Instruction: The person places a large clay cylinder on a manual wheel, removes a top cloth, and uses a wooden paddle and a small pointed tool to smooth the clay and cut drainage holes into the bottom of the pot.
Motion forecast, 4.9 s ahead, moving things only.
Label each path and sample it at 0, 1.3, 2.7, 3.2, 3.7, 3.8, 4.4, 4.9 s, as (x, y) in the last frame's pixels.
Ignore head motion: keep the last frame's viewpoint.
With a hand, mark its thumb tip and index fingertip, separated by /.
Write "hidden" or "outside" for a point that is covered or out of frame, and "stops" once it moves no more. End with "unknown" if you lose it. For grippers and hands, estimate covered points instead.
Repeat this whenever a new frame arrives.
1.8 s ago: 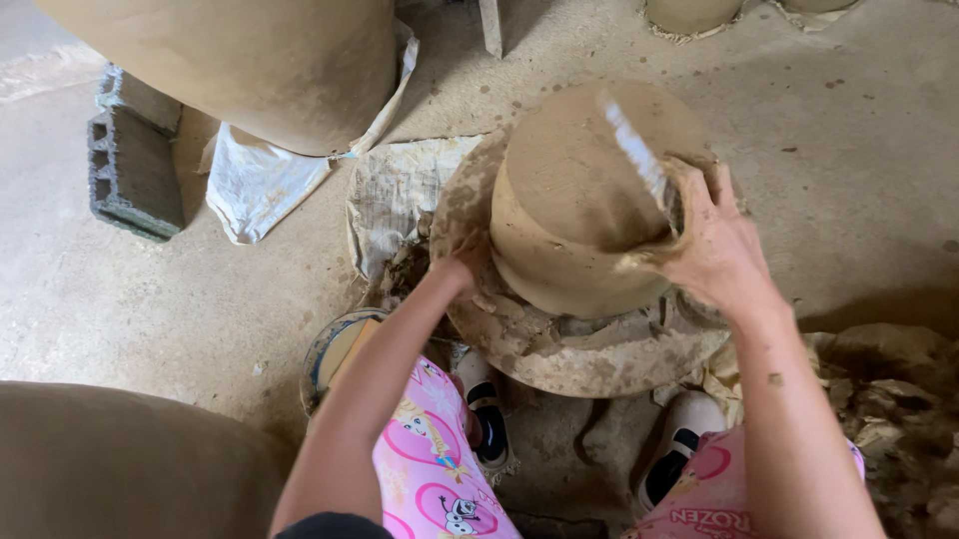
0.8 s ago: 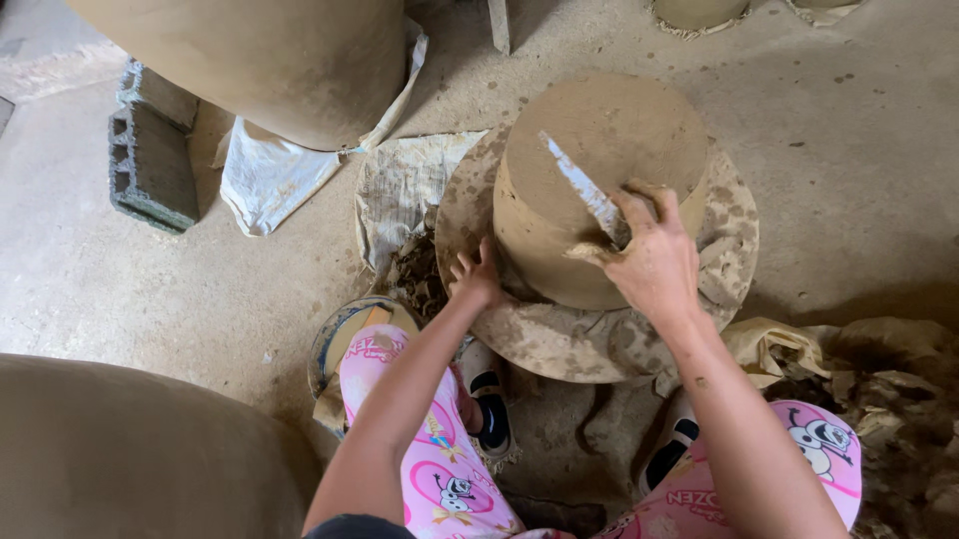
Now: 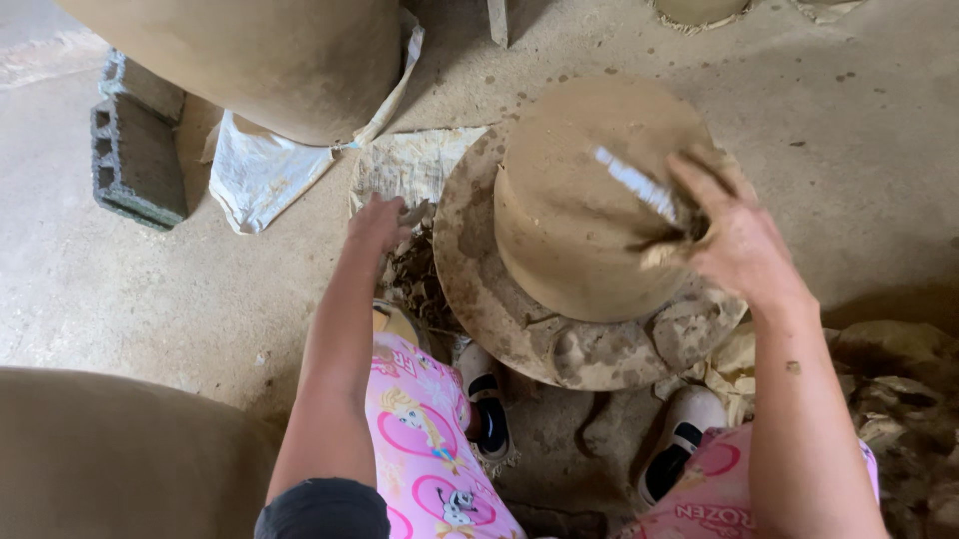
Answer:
pointed metal knife: (650, 192) (645, 192) (669, 170) (629, 189) (581, 214) (584, 209) (626, 181) (670, 151)
left hand: (405, 235)/(405, 210) (419, 245)/(420, 220) (413, 227)/(408, 221) (511, 322)/(498, 268) (529, 306)/(493, 277) (516, 298)/(496, 269) (491, 254)/(496, 216) (461, 230)/(469, 226)
right hand: (656, 253)/(673, 157) (625, 271)/(686, 170) (634, 245)/(702, 157) (629, 261)/(663, 174) (578, 275)/(641, 193) (581, 274)/(633, 200) (604, 239)/(665, 168) (634, 209)/(695, 152)

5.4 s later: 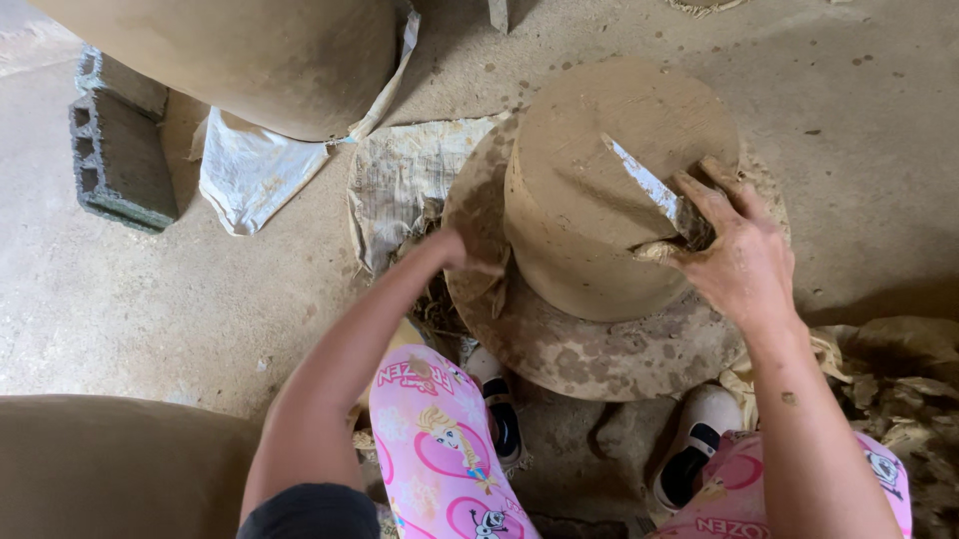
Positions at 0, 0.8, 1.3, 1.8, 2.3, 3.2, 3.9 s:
upside-down clay pot: (620, 189) (610, 190) (596, 201) (593, 203) (595, 203) (619, 192) (608, 208)
round pottery wheel: (614, 247) (606, 274) stops
pointed metal knife: (659, 193) (880, 174) hidden hidden hidden hidden hidden
left hand: (504, 271)/(478, 231) (472, 173)/(444, 171) (478, 170)/(510, 159) (460, 161)/(468, 147) (474, 160)/(498, 151) (494, 171)/(533, 162) (480, 171)/(484, 163)
right hand: (664, 262)/(684, 177) (803, 229)/(845, 226) (638, 364)/(659, 345) (625, 373)/(645, 360) (841, 253)/(820, 239) (773, 152)/(731, 152) (776, 182)/(758, 180)

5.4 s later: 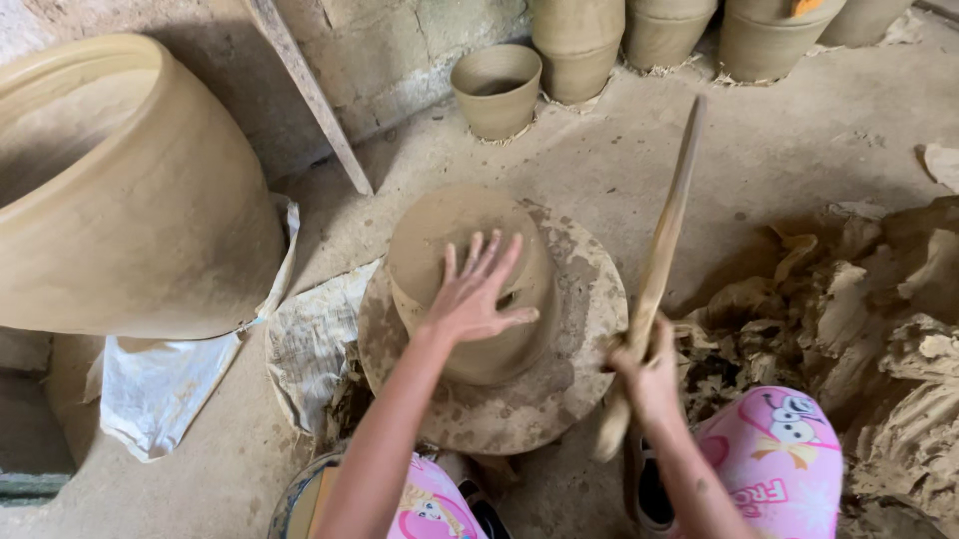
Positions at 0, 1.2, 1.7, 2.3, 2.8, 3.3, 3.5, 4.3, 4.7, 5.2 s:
wooden paddle: (653, 281) (546, 329) (546, 336) (595, 358) (555, 328) (584, 332) (552, 323) (558, 333) (599, 349) (590, 342)
left hand: (535, 313)/(514, 229) (481, 349)/(466, 252) (518, 333)/(471, 249) (491, 350)/(456, 258) (525, 342)/(465, 253) (507, 340)/(465, 251) (510, 340)/(466, 249) (482, 355)/(458, 252) (509, 348)/(462, 253) (463, 350)/(455, 244)
right hand: (608, 345)/(640, 309) (552, 401)/(579, 349) (547, 401)/(578, 344) (558, 397)/(589, 349) (558, 401)/(581, 344) (566, 403)/(598, 354) (558, 402)/(580, 345) (554, 394)/(583, 355) (563, 397)/(590, 359) (561, 390)/(594, 344)

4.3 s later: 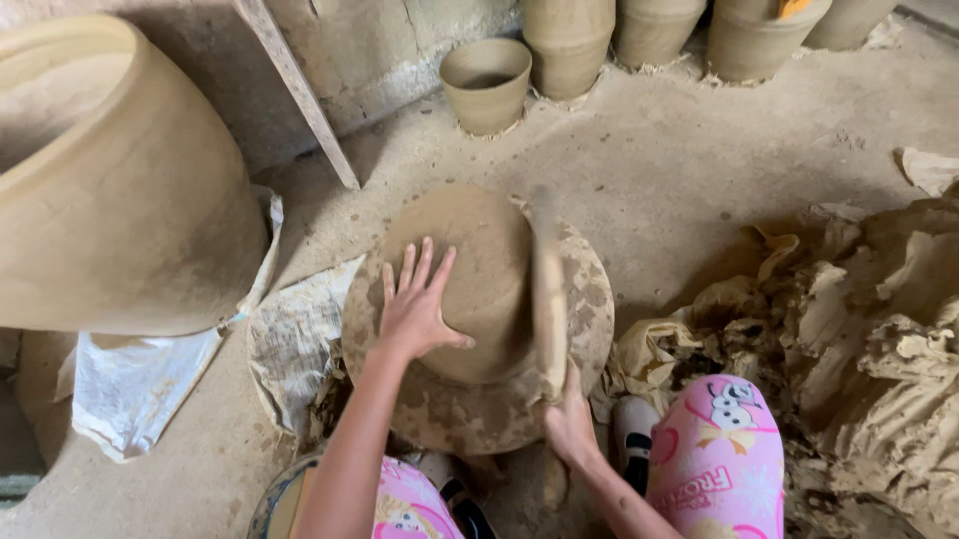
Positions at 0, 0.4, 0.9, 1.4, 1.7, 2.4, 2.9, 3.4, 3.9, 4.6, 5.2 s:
upside-down clay pot: (462, 281) (470, 279) (469, 275) (465, 287) (458, 275) (459, 281) (449, 279) (457, 284) (464, 272) (470, 285) (463, 259)
wooden paddle: (550, 329) (591, 346) (582, 339) (572, 320) (544, 312) (554, 317) (542, 310) (493, 260) (427, 280) (567, 210) hidden
left hand: (474, 350)/(451, 245) (501, 343)/(455, 246) (454, 345)/(448, 237) (500, 334)/(452, 249) (497, 339)/(460, 239) (494, 331)/(449, 249) (375, 270)/(355, 263) (375, 307)/(386, 291) (350, 303)/(375, 291) (411, 258)/(371, 247) (414, 269)/(378, 255)
right hand: (544, 391)/(574, 352) (554, 394)/(581, 356) (551, 387)/(586, 341) (549, 399)/(579, 349) (546, 380)/(571, 337) (546, 380)/(564, 336) (531, 373)/(563, 317) (531, 298)/(500, 230) (505, 343)/(488, 322) (600, 277)/(587, 207) (558, 399)/(576, 376)

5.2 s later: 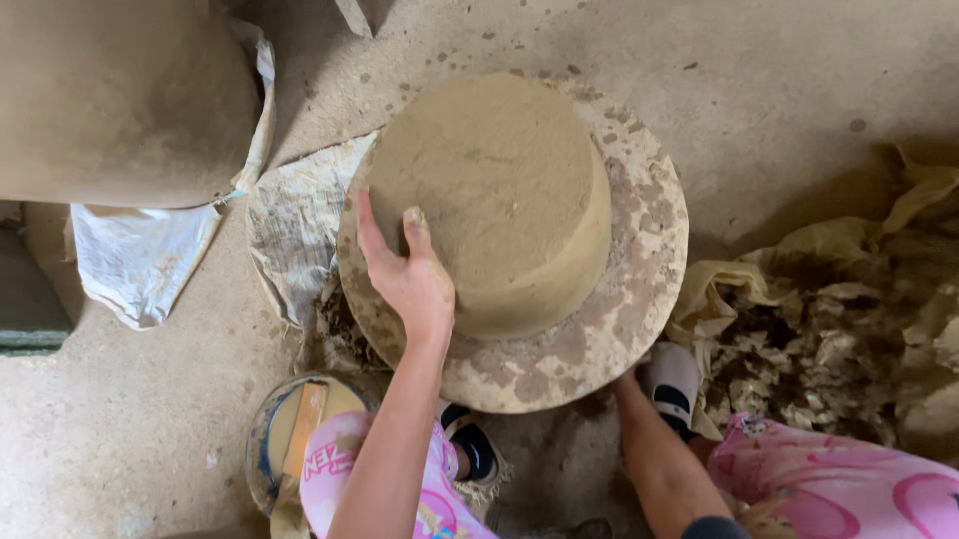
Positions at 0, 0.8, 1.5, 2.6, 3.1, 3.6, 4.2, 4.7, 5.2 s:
upside-down clay pot: (489, 207) (501, 229) (512, 233) (513, 227) (529, 229) (524, 230) (519, 225) (512, 222) (519, 216)
pointed metal knife: hidden (783, 259) (463, 161) (478, 181) (459, 177) (477, 175) (485, 175) (481, 131) (518, 271)
left hand: (412, 219)/(360, 191) (382, 216)/(360, 176) (386, 222)/(366, 177) (394, 218)/(364, 180) (391, 187)/(379, 147) (400, 205)/(378, 169) (413, 226)/(380, 201) (416, 233)/(372, 218) (494, 323)/(497, 295)
right hand: (589, 348)/(616, 324) (759, 270)/(767, 291) (520, 109)/(521, 101) (485, 186)/(486, 159) (494, 215)/(496, 204) (482, 179)/(495, 153) (517, 180)/(534, 168) (464, 102)/(508, 101) (604, 294)/(525, 247)

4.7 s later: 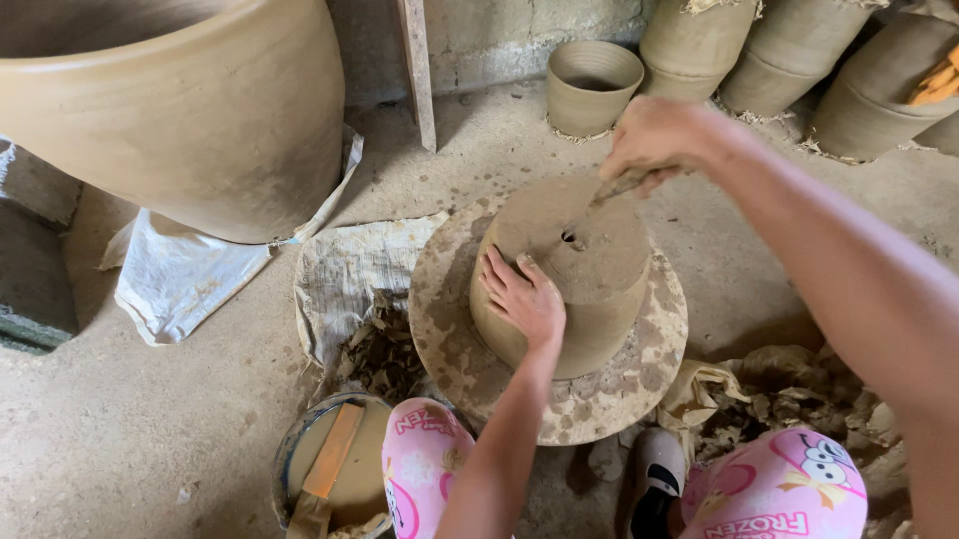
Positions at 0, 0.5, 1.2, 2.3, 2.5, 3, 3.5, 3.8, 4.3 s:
pointed metal knife: (607, 195) (649, 245) (645, 207) (742, 221) (710, 262) (662, 370) (665, 355) (661, 342) (620, 310)
left hand: (521, 258)/(485, 247) (625, 277)/(618, 270) (500, 263)/(479, 269) (475, 240)/(474, 237) (406, 289)/(397, 278) (534, 210)/(490, 195) (527, 215)/(490, 203) stops
right hand: (606, 178)/(623, 184) (691, 257)/(653, 234) (690, 207)/(678, 186) (752, 255)/(731, 238) (723, 287)/(690, 279) (677, 405)/(688, 398) (681, 394)/(697, 381) (679, 376)/(697, 362) (639, 330)/(640, 319)

